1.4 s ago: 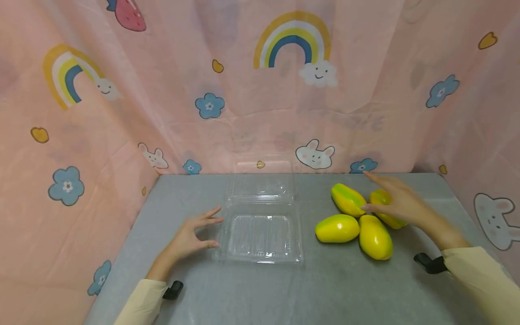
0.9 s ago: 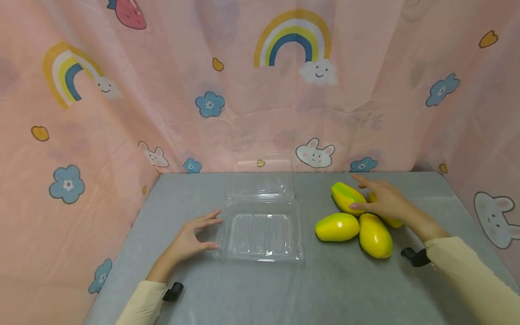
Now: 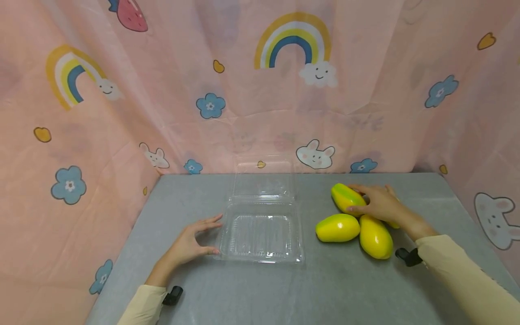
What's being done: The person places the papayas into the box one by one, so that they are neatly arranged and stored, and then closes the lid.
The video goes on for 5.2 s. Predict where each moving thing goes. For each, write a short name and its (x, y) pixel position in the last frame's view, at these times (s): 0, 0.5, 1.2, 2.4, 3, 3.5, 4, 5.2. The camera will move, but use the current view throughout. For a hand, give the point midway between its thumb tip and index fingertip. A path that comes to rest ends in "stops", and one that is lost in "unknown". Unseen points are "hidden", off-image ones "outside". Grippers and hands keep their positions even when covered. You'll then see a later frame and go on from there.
yellow-green papaya: (348, 200) (347, 199) (344, 195) (321, 198) (304, 199) (286, 199) (269, 201) (246, 212)
right hand: (352, 196) (353, 197) (350, 193) (330, 198) (314, 198) (297, 198) (280, 200) (258, 210)

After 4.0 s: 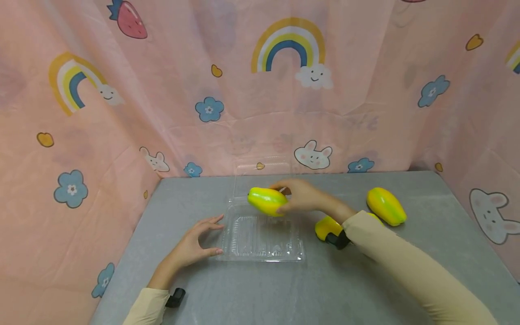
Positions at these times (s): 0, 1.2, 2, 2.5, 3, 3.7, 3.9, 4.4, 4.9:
yellow-green papaya: (268, 201) (246, 212) (245, 219) stops
right hand: (279, 200) (257, 211) (256, 217) (257, 216) (257, 215) (259, 215) (260, 214) (271, 209) (293, 208)

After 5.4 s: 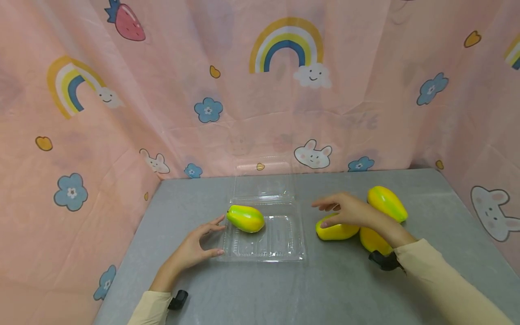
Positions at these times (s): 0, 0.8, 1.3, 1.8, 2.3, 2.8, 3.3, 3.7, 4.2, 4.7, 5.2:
yellow papaya: (337, 228) (337, 228) (337, 226) (338, 225) (338, 225) (338, 225) (335, 222) (331, 219) (319, 214) (306, 211) (293, 207)
right hand: (323, 214) (347, 218) (349, 219) (350, 220) (350, 220) (351, 220) (349, 216) (345, 212) (334, 207) (321, 205) (307, 202)

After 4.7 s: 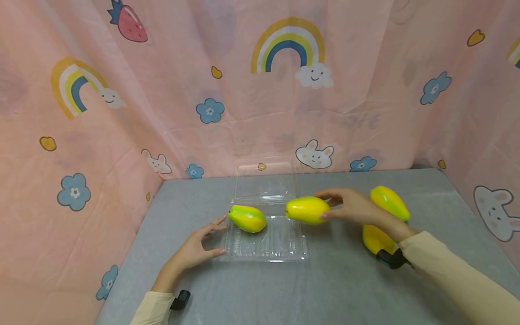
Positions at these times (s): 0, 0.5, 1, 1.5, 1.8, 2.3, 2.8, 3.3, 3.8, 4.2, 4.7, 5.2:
yellow papaya: (308, 210) (294, 206) (283, 206) (280, 205) (279, 206) (277, 209) (279, 210) (278, 213) stops
right hand: (323, 205) (308, 202) (297, 202) (293, 201) (292, 202) (290, 205) (291, 208) (292, 211) stops

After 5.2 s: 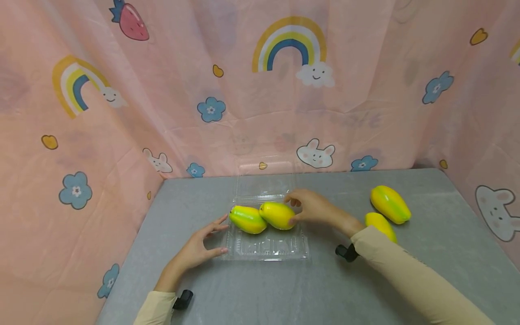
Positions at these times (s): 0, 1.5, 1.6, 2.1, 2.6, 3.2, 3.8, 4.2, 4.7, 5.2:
yellow-green papaya: (382, 227) (382, 227) (382, 227) (382, 227) (383, 235) (378, 239) (370, 243) stops
right hand: (293, 212) (374, 216) (378, 218) (385, 223) (387, 225) (382, 232) (375, 237) stops

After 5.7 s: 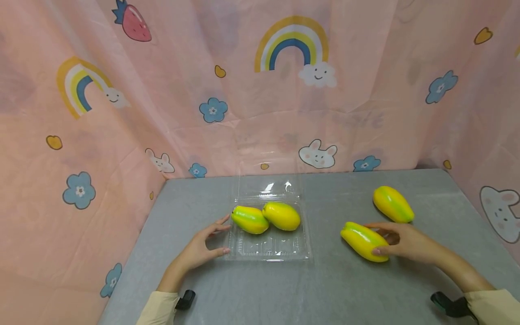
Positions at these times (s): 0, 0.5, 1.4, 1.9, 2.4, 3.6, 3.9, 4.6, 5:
yellow-green papaya: (365, 242) (362, 240) (353, 233) (345, 229) (339, 225) (287, 223) (279, 224) (257, 225) (250, 229)
right hand: (373, 236) (370, 235) (362, 228) (355, 224) (349, 221) (297, 221) (287, 219) (267, 222) (261, 225)

